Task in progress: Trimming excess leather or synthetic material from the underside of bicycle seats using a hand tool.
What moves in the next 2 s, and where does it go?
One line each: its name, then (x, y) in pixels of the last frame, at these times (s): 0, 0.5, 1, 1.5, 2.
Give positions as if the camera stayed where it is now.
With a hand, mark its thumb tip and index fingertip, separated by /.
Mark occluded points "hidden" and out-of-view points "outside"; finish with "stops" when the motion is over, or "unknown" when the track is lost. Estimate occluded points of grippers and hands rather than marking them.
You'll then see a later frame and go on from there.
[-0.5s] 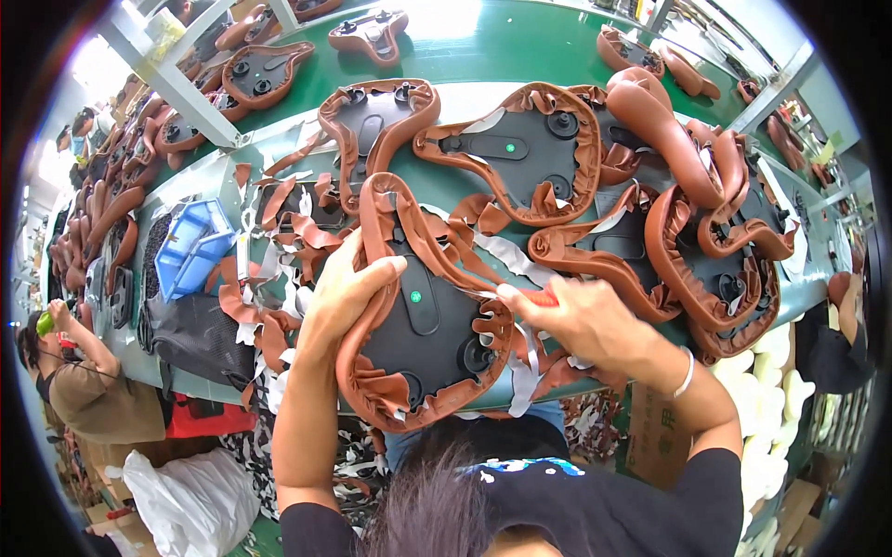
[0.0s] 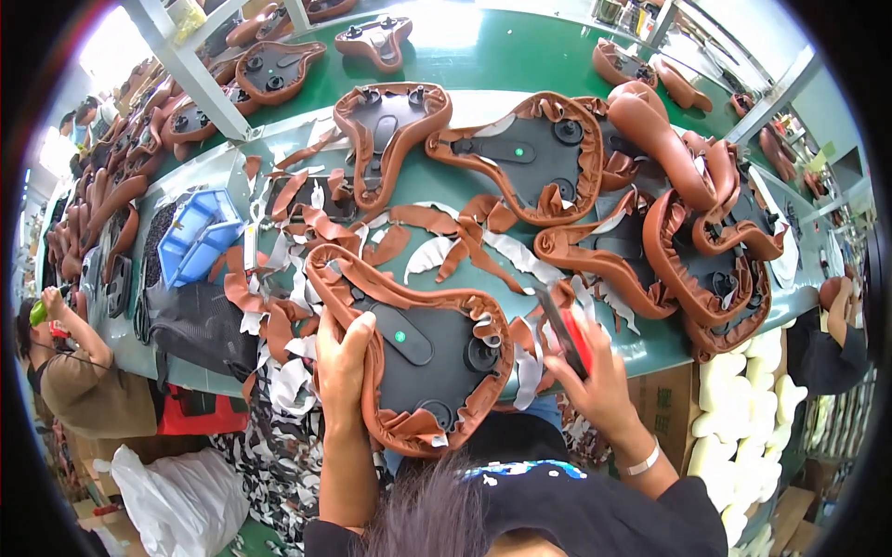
brown bicycle seat with black underside: (415, 351) (437, 362) (450, 373) (449, 383) (438, 361)
red utility knife: (566, 334) (490, 396) (560, 359) (501, 296) (614, 301)
left hand: (368, 314)/(364, 289) (435, 315)/(413, 289) (437, 312)/(425, 317) (435, 324)/(423, 327) (417, 313)/(406, 315)
right hand: (541, 370)/(556, 317) (510, 407)/(483, 354) (565, 388)/(543, 344) (512, 326)/(503, 271) (598, 354)/(577, 305)

